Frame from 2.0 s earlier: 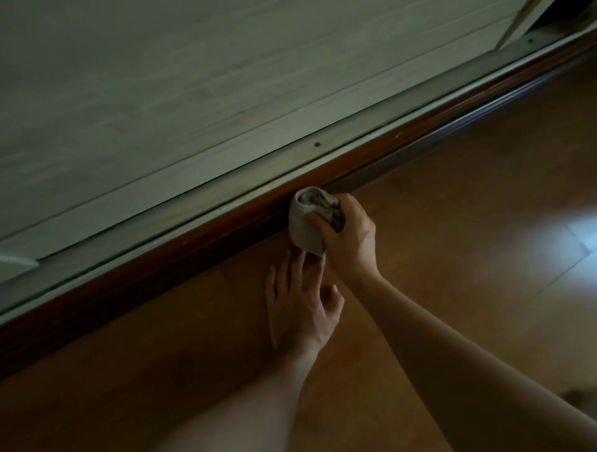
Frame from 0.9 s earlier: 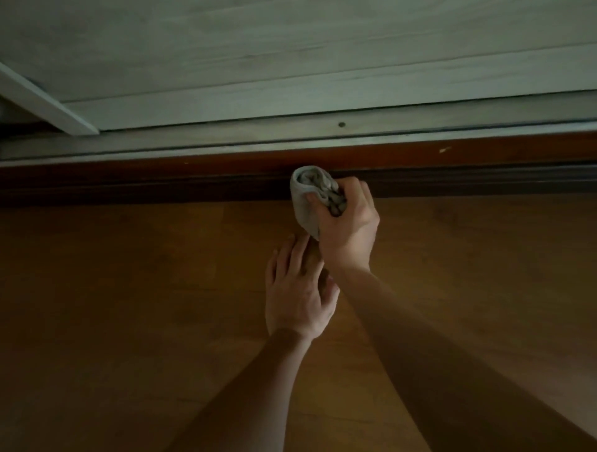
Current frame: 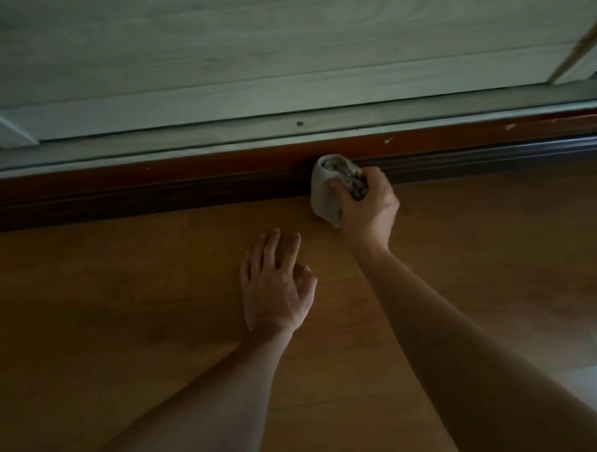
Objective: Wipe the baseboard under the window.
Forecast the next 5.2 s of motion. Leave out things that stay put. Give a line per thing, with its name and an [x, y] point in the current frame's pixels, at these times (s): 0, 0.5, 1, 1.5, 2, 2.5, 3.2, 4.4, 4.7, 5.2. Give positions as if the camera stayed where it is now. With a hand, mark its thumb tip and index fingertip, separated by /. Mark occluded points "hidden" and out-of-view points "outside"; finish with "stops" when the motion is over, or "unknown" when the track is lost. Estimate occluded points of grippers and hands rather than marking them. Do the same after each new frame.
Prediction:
folded gray cleaning cloth: [334, 187] [380, 189] [368, 194] [362, 194] [262, 201] [297, 195] [332, 191] [304, 200] [354, 187] [379, 178]
left hand: [305, 270]/[294, 239] [299, 281]/[295, 248] [297, 281]/[294, 250] [300, 283]/[295, 252] [298, 301]/[286, 275] [295, 287]/[293, 258] [295, 284]/[292, 255] [292, 285]/[290, 258] [343, 282]/[334, 246] [409, 268]/[391, 247]
right hand: [336, 181]/[351, 184] [384, 179]/[393, 188] [372, 187]/[380, 194] [366, 188]/[375, 195] [264, 195]/[279, 198] [301, 191]/[314, 189] [336, 186]/[348, 185] [305, 196]/[316, 199] [355, 180]/[369, 190] [382, 174]/[392, 178]

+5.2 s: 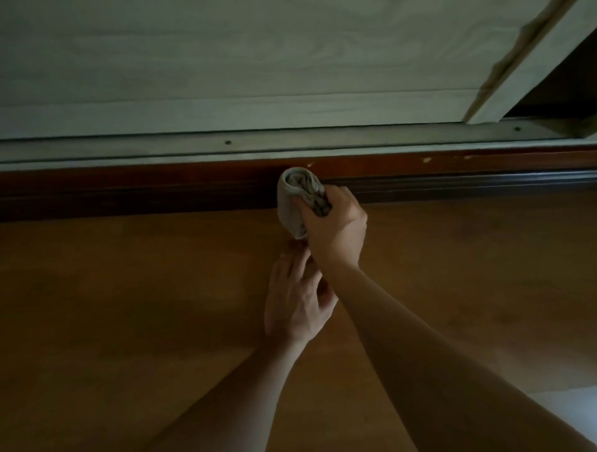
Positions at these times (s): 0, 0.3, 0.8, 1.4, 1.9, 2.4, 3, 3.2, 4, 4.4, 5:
folded gray cleaning cloth: [299, 199] [294, 203] [396, 200] [428, 197] [463, 202] [381, 206] [334, 210] [323, 210] [293, 208] [359, 199] [434, 198]
left hand: [332, 286]/[321, 265] [332, 291]/[314, 279] [331, 281]/[325, 254] [332, 281]/[323, 254] [332, 281]/[324, 253] [337, 283]/[326, 253] [319, 283]/[301, 255] [318, 284]/[301, 255] [316, 287]/[295, 260] [376, 288]/[359, 259] [388, 282]/[373, 255]
right hand: [301, 196]/[313, 200] [297, 199]/[307, 198] [402, 196]/[412, 201] [435, 193]/[444, 198] [475, 203]/[477, 204] [386, 204]/[394, 207] [340, 207]/[349, 211] [326, 207]/[336, 209] [296, 200]/[307, 206] [363, 191]/[374, 195] [441, 193]/[450, 206]

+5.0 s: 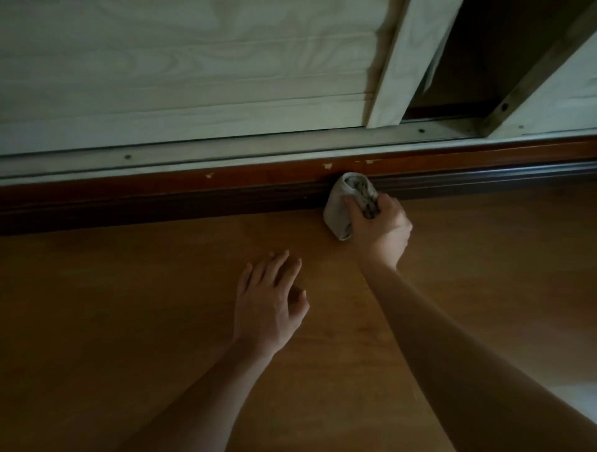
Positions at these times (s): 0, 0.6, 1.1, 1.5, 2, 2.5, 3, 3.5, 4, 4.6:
folded gray cleaning cloth: [348, 204] [398, 201] [396, 201] [428, 201] [437, 203] [378, 207] [355, 207] [338, 205] [398, 198] [441, 195]
left hand: [304, 291]/[295, 263] [347, 279]/[334, 249] [346, 282]/[334, 251] [347, 281]/[333, 251] [348, 281]/[334, 252] [321, 287]/[317, 262] [310, 289]/[310, 266] [321, 287]/[320, 264] [374, 279]/[367, 253] [411, 279]/[399, 247]
right hand: [352, 199]/[367, 211] [403, 197]/[413, 202] [399, 196]/[409, 194] [432, 195]/[441, 199] [438, 195]/[446, 209] [378, 200]/[386, 212] [358, 202]/[362, 210] [339, 196]/[352, 203] [401, 189]/[412, 189] [444, 186]/[453, 181]

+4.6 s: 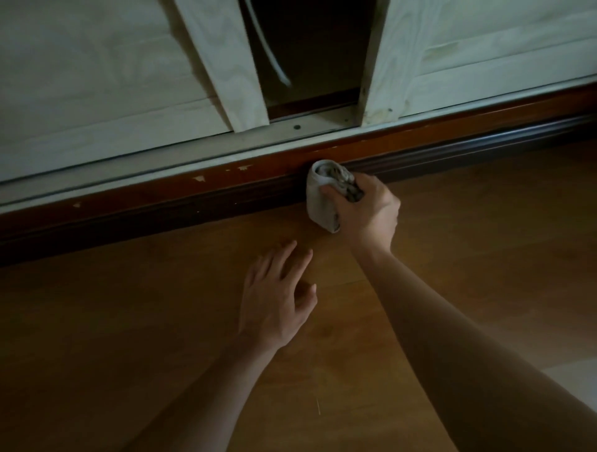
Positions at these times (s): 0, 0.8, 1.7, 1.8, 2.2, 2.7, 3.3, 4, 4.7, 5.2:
folded gray cleaning cloth: [329, 193] [403, 178] [441, 174] [422, 178] [379, 187] [352, 194] [377, 187] [415, 169] [426, 171] [441, 167]
left hand: [312, 284]/[305, 251] [323, 280]/[315, 250] [325, 281]/[316, 251] [325, 281]/[317, 251] [323, 276]/[320, 249] [319, 271]/[317, 247] [374, 265]/[367, 238] [436, 260]/[409, 230] [423, 254]/[410, 226] [420, 250]/[409, 223]
right hand: [327, 183]/[343, 176] [403, 169]/[416, 165] [450, 172]/[454, 170] [429, 175]/[434, 174] [384, 187]/[391, 184] [357, 192]/[362, 191] [378, 179]/[390, 174] [420, 158]/[424, 155] [428, 163]/[437, 163] [445, 160]/[453, 158]

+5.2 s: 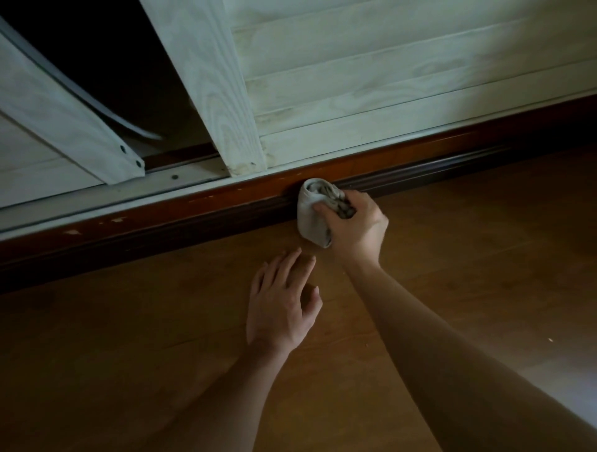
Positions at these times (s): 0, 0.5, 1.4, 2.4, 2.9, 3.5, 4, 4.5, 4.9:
folded gray cleaning cloth: [321, 210] [420, 189] [396, 198] [354, 206] [383, 193] [456, 178] [501, 166] [518, 166] [495, 173]
left hand: [313, 288]/[307, 260] [314, 286]/[308, 259] [316, 290]/[309, 261] [347, 273]/[343, 246] [406, 271]/[386, 245] [402, 264]/[387, 238] [402, 261]/[392, 236] stops
right hand: [321, 204]/[333, 200] [424, 180]/[436, 181] [398, 196]/[404, 199] [358, 200]/[370, 195] [383, 189]/[394, 182] [464, 172]/[468, 178] [511, 160]/[518, 167] [525, 165]/[539, 168] [497, 174]/[516, 180]

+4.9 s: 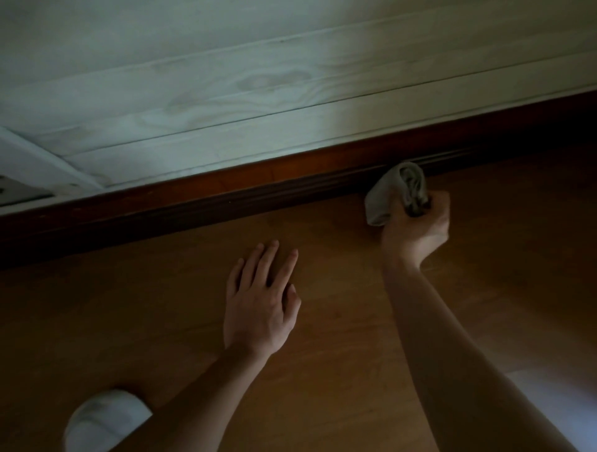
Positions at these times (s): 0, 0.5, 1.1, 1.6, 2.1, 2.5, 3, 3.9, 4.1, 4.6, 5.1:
folded gray cleaning cloth: [396, 193] [324, 207] [251, 221] [346, 191] [377, 185] [431, 175] [449, 169] [402, 182] [435, 178] [472, 173] [463, 179]
left hand: [291, 285]/[289, 254] [288, 287]/[288, 257] [252, 308]/[248, 280] [336, 280]/[334, 249] [349, 279]/[350, 247] [347, 263]/[341, 231] [347, 260]/[340, 227] [358, 265]/[347, 229] [358, 267]/[345, 230] stops
right hand: [398, 194]/[414, 204] [326, 206]/[340, 218] [253, 221]/[265, 217] [345, 187]/[360, 178] [379, 181]/[394, 173] [435, 172]/[450, 166] [453, 163]/[472, 153] [404, 174]/[415, 171] [442, 170]/[451, 171] [477, 167]/[494, 163] [466, 174]/[472, 180]

